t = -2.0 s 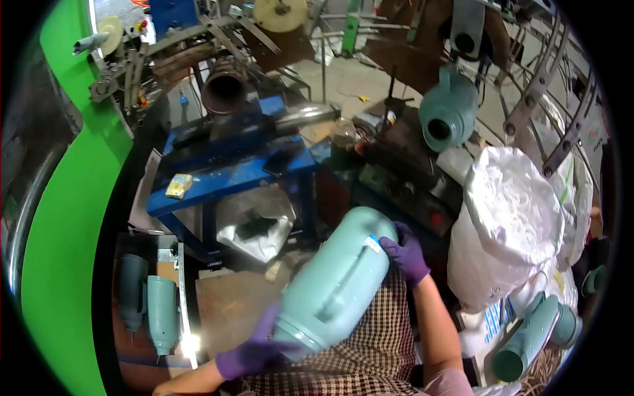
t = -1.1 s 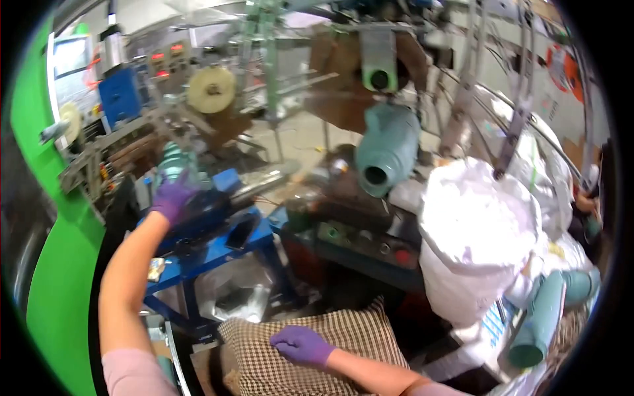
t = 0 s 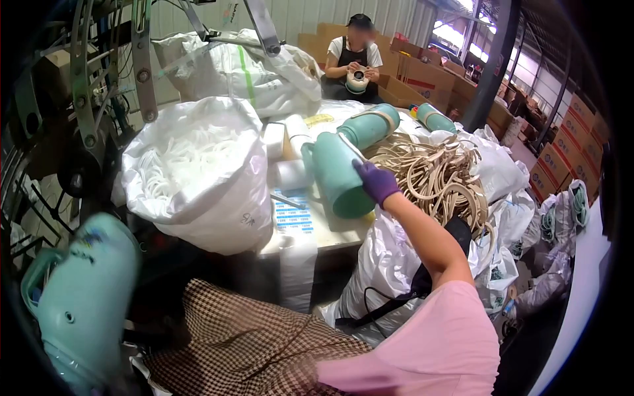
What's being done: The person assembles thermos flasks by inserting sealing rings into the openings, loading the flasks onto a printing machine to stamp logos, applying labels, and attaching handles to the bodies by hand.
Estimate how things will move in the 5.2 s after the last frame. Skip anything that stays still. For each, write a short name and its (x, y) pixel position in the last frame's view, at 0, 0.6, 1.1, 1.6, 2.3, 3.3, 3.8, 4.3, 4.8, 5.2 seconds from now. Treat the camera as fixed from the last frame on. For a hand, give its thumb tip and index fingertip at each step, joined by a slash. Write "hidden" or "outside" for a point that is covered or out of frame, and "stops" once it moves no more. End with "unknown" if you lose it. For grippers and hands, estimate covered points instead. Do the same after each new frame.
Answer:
teal thermos flask: hidden hidden hidden hidden hidden hidden (74, 346) (73, 162) (81, 169) (81, 169)
teal thermos flask: (87, 302) (173, 339) (193, 352) (178, 381) (193, 355) (354, 137) (397, 126) stops
teal thermos flask: (339, 173) (315, 124) stops
beige curved handle: hidden hidden (427, 30) (83, 294) (102, 304) (371, 186) hidden hidden hidden hidden
right hand: (364, 181)/(357, 162) (413, 162)/(415, 154) (425, 105)/(420, 93) (143, 324)/(148, 328) (146, 326)/(137, 322) (349, 195)/(342, 186) (248, 306)/(201, 269) (223, 189)/(198, 176) (172, 316)/(164, 323) (163, 373)/(162, 375)

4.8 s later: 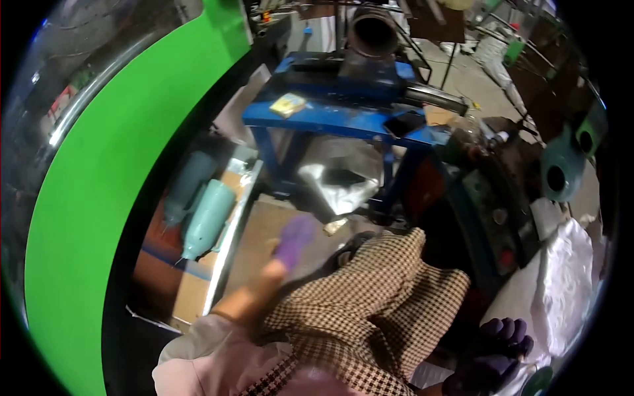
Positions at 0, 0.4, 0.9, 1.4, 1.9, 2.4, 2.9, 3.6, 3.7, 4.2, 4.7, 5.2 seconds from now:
teal thermos flask: (209, 219) (210, 217) (239, 193) (407, 248) (414, 174) (439, 276) (398, 250) (440, 283) (439, 287) (453, 302) (432, 288) (436, 287)
small blue and white label: hidden hidden hidden hidden hidden hidden hidden hidden hidden hidden outside (490, 309)
left hand: (313, 242)/(313, 232) (180, 245)/(193, 243) (253, 218)/(241, 193) (391, 297)/(411, 279) (385, 176)/(381, 129) (413, 240)/(418, 205) (358, 235)/(388, 220) (413, 302)/(424, 264) (416, 306)/(422, 269) (362, 325)/(388, 331) (356, 319)/(366, 344) (366, 326)/(370, 350)
right hand: (517, 352)/(517, 346) (446, 299)/(440, 293) (389, 302)/(395, 290) (366, 305)/(376, 289) (507, 322)/(524, 308) (576, 298)/(577, 300) (357, 295)/(367, 269) (384, 309)/(383, 299) (380, 315)/(380, 299) outside (467, 395)/outside (498, 312)/(496, 309)

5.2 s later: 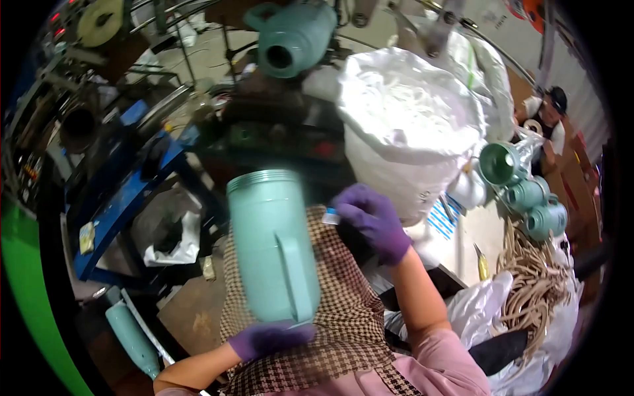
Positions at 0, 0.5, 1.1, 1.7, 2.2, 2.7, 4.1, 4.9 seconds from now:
teal thermos flask: (294, 38) (294, 38) (294, 38) (294, 38) (301, 25) (297, 30) (261, 274) (266, 245)
teal thermos flask: (274, 249) (257, 253) (68, 226) (69, 114) (74, 128) stops
small bunch of beige handles: hidden hidden hidden hidden hidden hidden (499, 220) (482, 238)
small blue and white label: (331, 215) (266, 207) hidden hidden hidden hidden hidden hidden
left hand: (282, 320)/(309, 328) (279, 325)/(302, 319) (85, 296)/(68, 281) (99, 145)/(100, 108) (293, 75)/(304, 43) (289, 74)/(298, 49) (232, 190)/(234, 192) (251, 186)/(247, 195)
right hand: (341, 209)/(339, 207) (267, 214)/(277, 188) (248, 223)/(246, 213) (222, 262)/(219, 256) (224, 258)/(218, 252) (227, 250)/(224, 245) (478, 228)/(483, 231) (512, 230)/(511, 239)

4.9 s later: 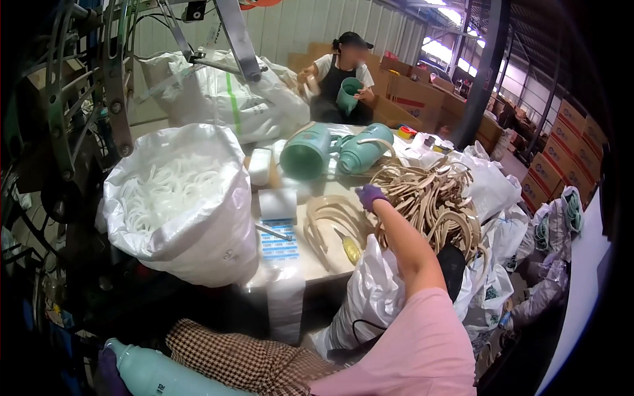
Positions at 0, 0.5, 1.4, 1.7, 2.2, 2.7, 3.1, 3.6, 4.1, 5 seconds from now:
teal thermos flask: (163, 376) (171, 384) outside outside (179, 394) (176, 388) (171, 386) (365, 148) (354, 128) (332, 91)
beige curved handle: hidden (336, 179) (74, 320) (73, 342) (79, 333) (124, 356) outside (383, 172) hidden hidden
left hand: (108, 348)/(117, 352) (106, 356)/(112, 349) (95, 379)/(106, 364) outside/(103, 380) (104, 390)/(97, 365) (134, 393)/(115, 377) outside/(122, 387) (159, 373)/(158, 365) (155, 377)/(151, 376) unknown
right hand: (356, 191)/(362, 197) (358, 178)/(356, 188) (123, 326)/(123, 345) (106, 347)/(110, 356) (124, 342)/(122, 342) (157, 362)/(121, 343) (118, 345)/(112, 339) (391, 215)/(381, 200) (242, 280)/(257, 239) (169, 365)/(154, 344)

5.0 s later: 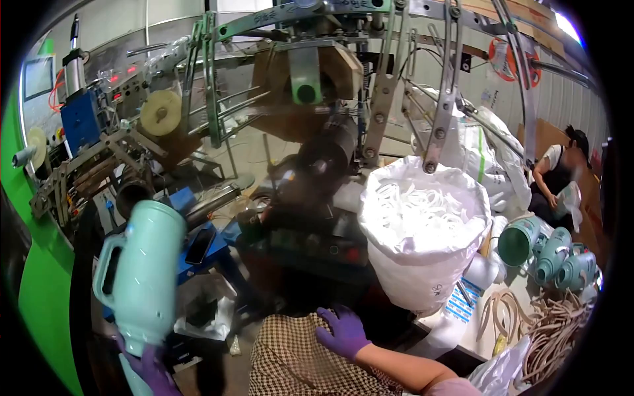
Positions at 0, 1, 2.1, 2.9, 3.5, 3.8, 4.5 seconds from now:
teal thermos flask: (145, 277) (323, 158) stops
left hand: (147, 343)/(122, 324) (322, 232)/(314, 212) (345, 308)/(348, 302) (350, 310)/(348, 310) (350, 312)/(349, 311) (347, 313)/(346, 311) (366, 309)/(355, 311)
right hand: (316, 330)/(319, 309) (307, 331)/(310, 319) (308, 331)/(311, 327) (310, 331)/(311, 329) (310, 329)/(311, 325) (314, 328)/(317, 329) (320, 330)/(323, 327)

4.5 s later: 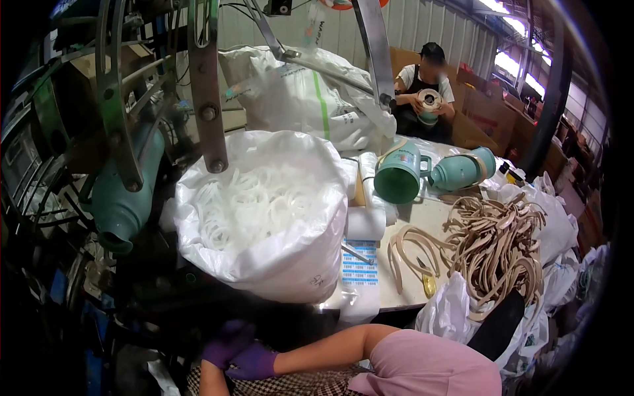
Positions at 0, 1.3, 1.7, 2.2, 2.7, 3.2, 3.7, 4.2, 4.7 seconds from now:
teal thermos flask: hidden hidden hidden outside outside (138, 391) outside outside outside
white sealing ring: hidden hidden hidden hidden hidden hidden (266, 198) (204, 313) outside
right hand: (229, 371)/(231, 364) (218, 359)/(207, 346) (220, 355)/(209, 343) outside outside (245, 304)/(232, 298) (261, 207)/(264, 197) (207, 331)/(205, 326) outside

